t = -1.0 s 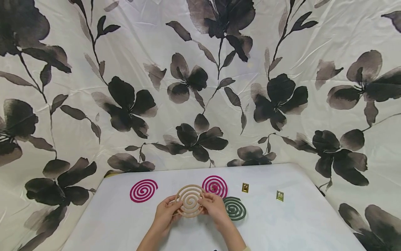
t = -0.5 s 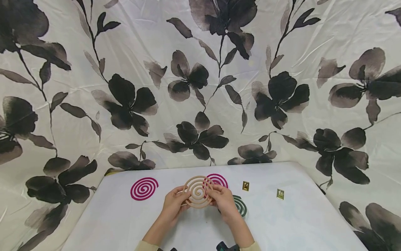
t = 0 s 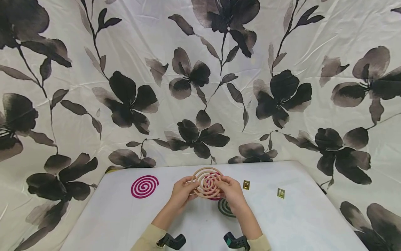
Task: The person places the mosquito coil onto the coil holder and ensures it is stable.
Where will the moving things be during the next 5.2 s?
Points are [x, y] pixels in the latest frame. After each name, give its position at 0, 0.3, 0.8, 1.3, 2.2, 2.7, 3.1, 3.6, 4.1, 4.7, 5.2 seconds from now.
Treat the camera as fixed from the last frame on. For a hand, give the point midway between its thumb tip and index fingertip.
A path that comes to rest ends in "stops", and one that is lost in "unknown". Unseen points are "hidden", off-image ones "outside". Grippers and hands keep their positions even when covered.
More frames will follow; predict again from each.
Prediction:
beige mosquito coil: [207, 183] [212, 177] [218, 167] [226, 155] [234, 143] [237, 151] [241, 157] [242, 166] [244, 171] [246, 176] [247, 178]
left hand: [192, 178] [196, 173] [204, 162] [212, 151] [221, 140] [226, 148] [229, 155] [231, 163] [233, 170] [236, 175] [236, 178]
right hand: [209, 178] [213, 172] [218, 164] [226, 154] [231, 144] [235, 151] [238, 157] [238, 164] [239, 170] [242, 174] [242, 177]

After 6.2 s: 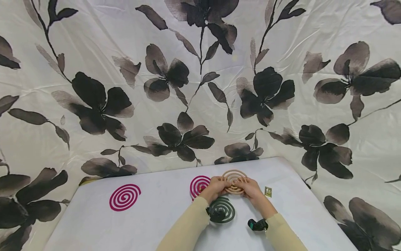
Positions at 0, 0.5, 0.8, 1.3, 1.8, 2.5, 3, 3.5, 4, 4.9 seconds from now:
left hand: [224, 181] [225, 181] [225, 181] [224, 180] [223, 180] [219, 180] [216, 179] [213, 181] [211, 182] [186, 197]
right hand: [229, 180] [229, 181] [229, 181] [229, 181] [229, 181] [231, 182] [233, 185] [234, 188] [236, 193] [231, 210]

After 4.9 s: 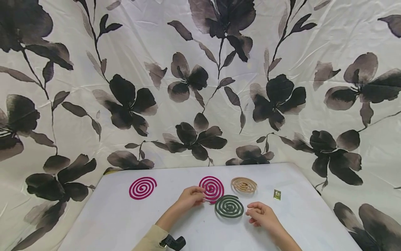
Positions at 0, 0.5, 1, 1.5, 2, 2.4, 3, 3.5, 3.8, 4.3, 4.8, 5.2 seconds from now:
magenta mosquito coil: [143, 188] [143, 188] [143, 188] [143, 188] [143, 188] [143, 188] [143, 188] [143, 188] [143, 188] [144, 190] [147, 194] [149, 196]
left hand: [199, 191] [190, 205] [172, 212] [151, 208] [140, 201] [137, 198] [137, 197] [137, 196] [137, 198] [139, 200] [142, 203] [145, 206]
right hand: [241, 207] [227, 210] [213, 213] [201, 215] [194, 217] [192, 219] [183, 220] [181, 220] [180, 222] [177, 222] [173, 219] [172, 217]

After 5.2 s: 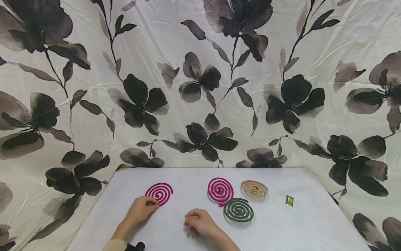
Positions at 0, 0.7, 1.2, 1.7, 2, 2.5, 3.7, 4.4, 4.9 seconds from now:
magenta mosquito coil: [159, 195] [166, 202] [170, 207] [172, 210] [172, 210] [172, 210] [173, 210] [175, 209] [179, 207]
left hand: [154, 204] [160, 213] [164, 218] [165, 222] [165, 220] [158, 209] [158, 206] [162, 200] [166, 200]
right hand: [180, 217] [178, 212] [176, 207] [177, 208] [177, 206] [178, 199] stops

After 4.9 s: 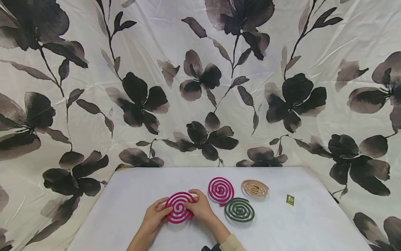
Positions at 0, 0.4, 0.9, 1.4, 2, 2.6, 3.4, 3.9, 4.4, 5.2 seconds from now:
magenta mosquito coil: [180, 208] [182, 208] [183, 213] [190, 211] [198, 210] [208, 207] [221, 204] [230, 199] [241, 193] [258, 186]
left hand: [166, 200] [169, 201] [174, 202] [178, 201] [186, 199] [196, 195] [209, 192] [218, 187] [230, 182] [246, 175]
right hand: [180, 197] [184, 198] [183, 200] [191, 200] [198, 199] [209, 196] [221, 193] [230, 189] [242, 184] [258, 178]

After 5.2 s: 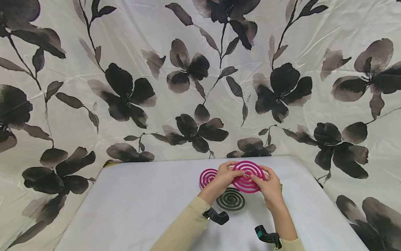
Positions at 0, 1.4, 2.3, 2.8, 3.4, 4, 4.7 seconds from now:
magenta mosquito coil: [247, 176] [271, 151] [280, 163] [280, 170] [280, 175] [279, 181] [279, 185]
left hand: [236, 166] [259, 142] [267, 154] [266, 162] [266, 167] [265, 173] [267, 178]
right hand: [248, 169] [271, 143] [280, 154] [279, 163] [280, 169] [278, 175] [278, 179]

